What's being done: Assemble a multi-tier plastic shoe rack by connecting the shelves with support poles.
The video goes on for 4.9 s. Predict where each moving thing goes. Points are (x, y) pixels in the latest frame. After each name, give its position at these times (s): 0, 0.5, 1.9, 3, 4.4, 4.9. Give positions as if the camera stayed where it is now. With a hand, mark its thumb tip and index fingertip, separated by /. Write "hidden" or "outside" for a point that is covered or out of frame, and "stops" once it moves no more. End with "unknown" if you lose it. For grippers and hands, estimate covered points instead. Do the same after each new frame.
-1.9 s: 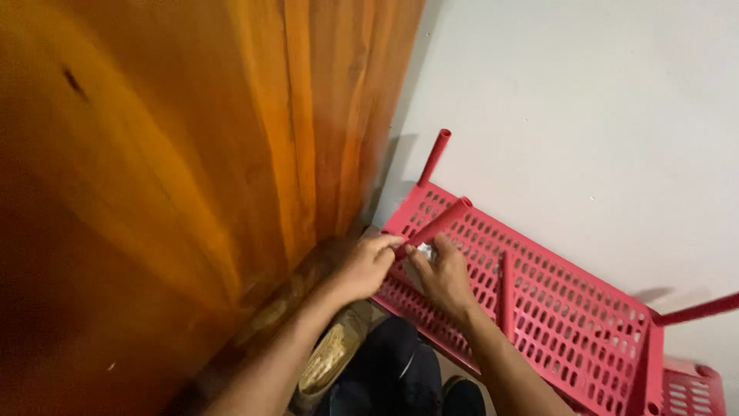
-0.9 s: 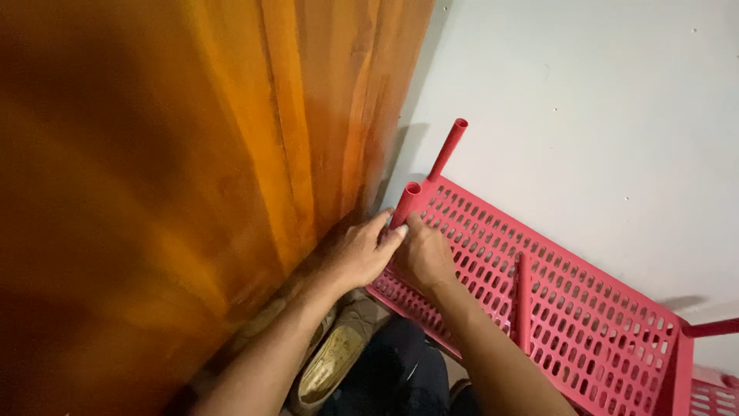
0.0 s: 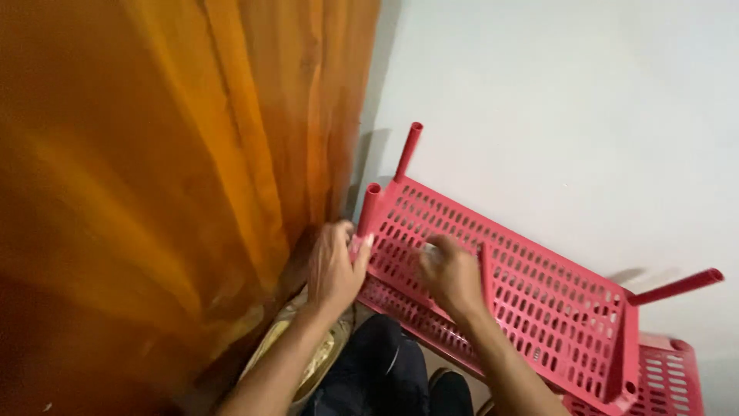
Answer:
red plastic support pole: (487, 280) (478, 276) outside outside (506, 404) outside
crumpled white cloth: (428, 248) (497, 323) outside outside outside outside
left hand: (371, 239)/(350, 225) (492, 302)/(487, 290) outside outside outside outside
right hand: (421, 253)/(427, 243) (488, 320)/(502, 319) outside outside outside outside

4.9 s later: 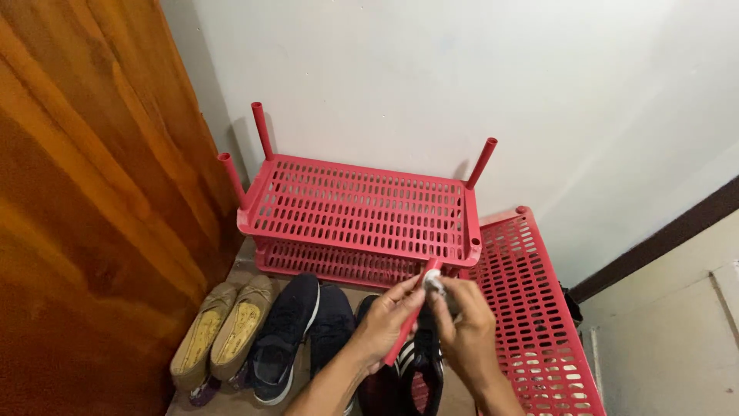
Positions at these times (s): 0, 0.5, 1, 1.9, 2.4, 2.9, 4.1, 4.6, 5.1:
red plastic support pole: (412, 312) (403, 297) (410, 310) (399, 293) (408, 323) (399, 292) (404, 303) (420, 300) (423, 302)
crumpled white cloth: (434, 283) (411, 304) (425, 294) (390, 334) (452, 277) (390, 332) (403, 321) (469, 270) (464, 276)
left hand: (414, 290)/(425, 279) (400, 275)/(418, 284) (403, 280)/(420, 276) (393, 270)/(406, 258) (419, 297)/(431, 289) (396, 272)/(408, 263) (399, 276)/(416, 276) (428, 306)/(427, 279) (431, 311)/(430, 285)
right hand: (435, 298)/(437, 282) (413, 316)/(416, 300) (427, 313)/(427, 292) (400, 363)/(393, 334) (452, 289)/(452, 266) (403, 357)/(400, 329) (407, 347)/(406, 323) (478, 277)/(473, 259) (474, 279)/(468, 263)

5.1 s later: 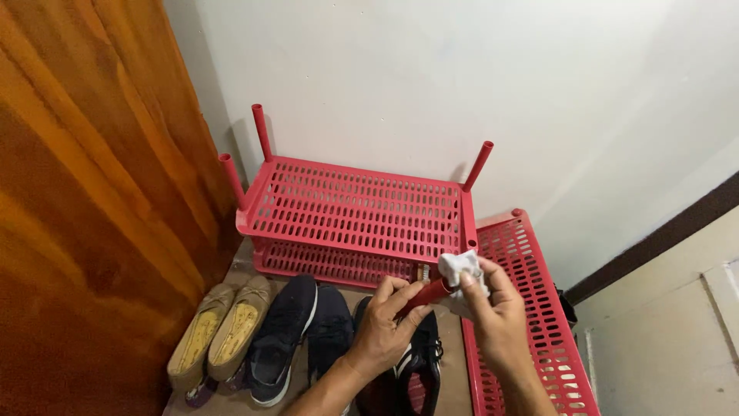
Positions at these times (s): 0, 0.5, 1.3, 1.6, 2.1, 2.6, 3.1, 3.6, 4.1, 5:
red plastic support pole: (420, 299) (401, 299) (408, 305) (397, 291) (411, 318) (397, 299) (410, 317) (406, 311) (413, 323) (414, 299)
crumpled white cloth: (461, 274) (426, 308) (429, 280) (402, 329) (444, 270) (406, 315) (439, 276) (417, 315) (463, 280) (457, 279)
left hand: (429, 308)/(427, 283) (399, 272)/(411, 279) (405, 276)/(425, 283) (390, 264)/(404, 261) (420, 287)/(433, 290) (388, 268)/(405, 269) (414, 289)/(426, 288) (401, 280)/(417, 277) (423, 300)/(436, 296) (420, 301)/(424, 280)
right hand: (471, 277)/(465, 261) (437, 324)/(422, 303) (414, 286)/(427, 264) (402, 335)/(406, 305) (441, 273)/(445, 258) (404, 346)/(399, 313) (443, 293)/(444, 264) (418, 337)/(419, 307) (461, 291)/(467, 270) (456, 295)/(453, 266)

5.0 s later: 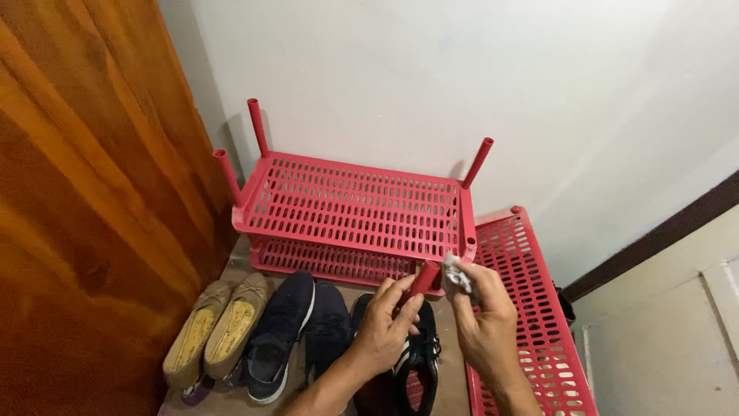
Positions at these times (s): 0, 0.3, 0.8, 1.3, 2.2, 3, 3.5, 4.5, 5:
red plastic support pole: (413, 296) (413, 307) (407, 304) (403, 300) (415, 306) (418, 310) (409, 291) (414, 277) (437, 293)
crumpled white cloth: (456, 276) (436, 290) (417, 301) (421, 304) (446, 283) (451, 284) (414, 317) (430, 313) (460, 300)
left hand: (419, 298)/(423, 277) (416, 282)/(430, 278) (395, 274)/(414, 266) (406, 273)/(426, 279) (421, 284)/(436, 284) (419, 293)/(431, 292) (407, 273)/(423, 288) (404, 261)/(423, 265) (435, 295)/(445, 286)
right hand: (455, 291)/(453, 262) (441, 307)/(448, 275) (419, 326)/(417, 291) (424, 320)/(426, 291) (445, 293)/(449, 268) (446, 294)/(451, 273) (417, 332)/(420, 304) (428, 321)/(430, 297) (450, 309)/(454, 290)

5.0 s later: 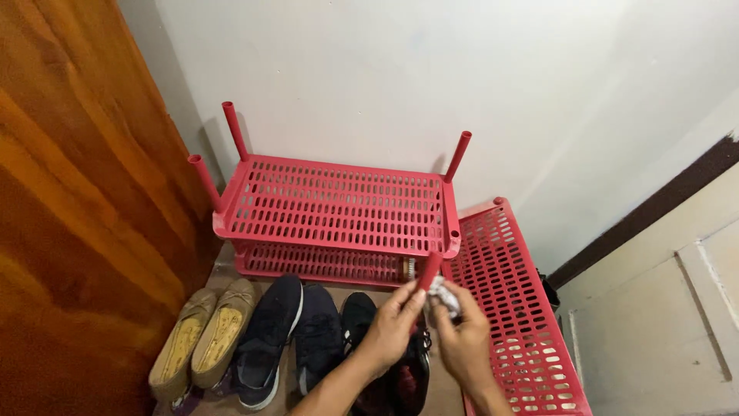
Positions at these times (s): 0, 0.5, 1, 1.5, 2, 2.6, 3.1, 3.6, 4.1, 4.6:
red plastic support pole: (421, 290) (460, 291) (494, 226) (476, 215) (468, 215) (467, 214) (461, 210) stops
crumpled white cloth: (443, 296) (469, 314) (508, 237) (488, 221) (472, 225) (469, 225) (509, 258) (551, 310) (544, 305) (534, 304)
left hand: (418, 292)/(428, 282) (454, 302)/(450, 293) (455, 252)/(454, 229) (453, 246)/(453, 223) (455, 251)/(450, 222) (454, 251)/(451, 219) (485, 277)/(483, 261) (534, 330)/(527, 314) (529, 333)/(524, 317) (519, 329)/(516, 309)
right hand: (434, 305)/(438, 286) (461, 296)/(462, 310) (490, 224)/(496, 221) (474, 209)/(481, 208) (459, 218)/(474, 225) (456, 219)/(470, 220) (501, 248)/(506, 242) (542, 303)/(550, 305) (527, 298)/(548, 298) (524, 302)/(534, 303)

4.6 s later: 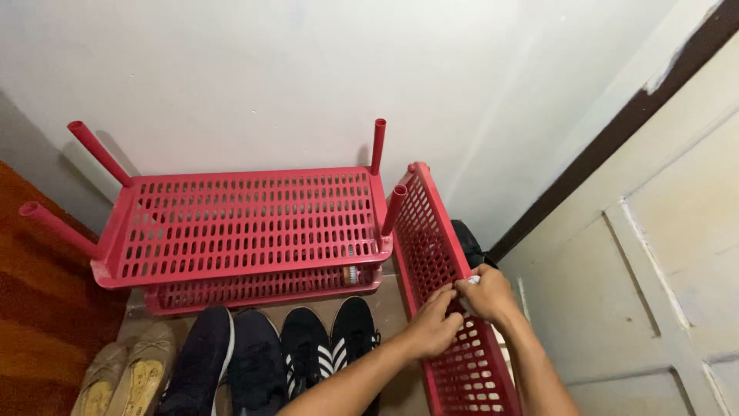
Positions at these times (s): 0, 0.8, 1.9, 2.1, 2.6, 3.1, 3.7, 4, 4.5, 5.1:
crumpled white cloth: (470, 283) (618, 398) hidden hidden (307, 244) (354, 245) (344, 252) (443, 237) (454, 245) (289, 268)
red slotted plastic shelf: (447, 295) (494, 262) (272, 299) (280, 289) (279, 287) (266, 307) (284, 332) (279, 331) (278, 329) (301, 328)
left hand: (455, 317)/(452, 293) (532, 343)/(492, 272) (248, 311)/(229, 291) (261, 301)/(243, 271) (263, 290)/(250, 275) (253, 290)/(235, 272) (274, 296)/(250, 294) (267, 296)/(244, 298) (268, 293)/(243, 298) (282, 302)/(267, 291)
right hand: (459, 284)/(470, 281) (573, 375)/(601, 353) (292, 291)/(295, 271) (290, 284)/(296, 269) (277, 256)/(296, 247) (353, 245)/(361, 235) (346, 276)/(342, 248) (434, 248)/(444, 225) (447, 250)/(457, 233) (300, 303)/(288, 262)

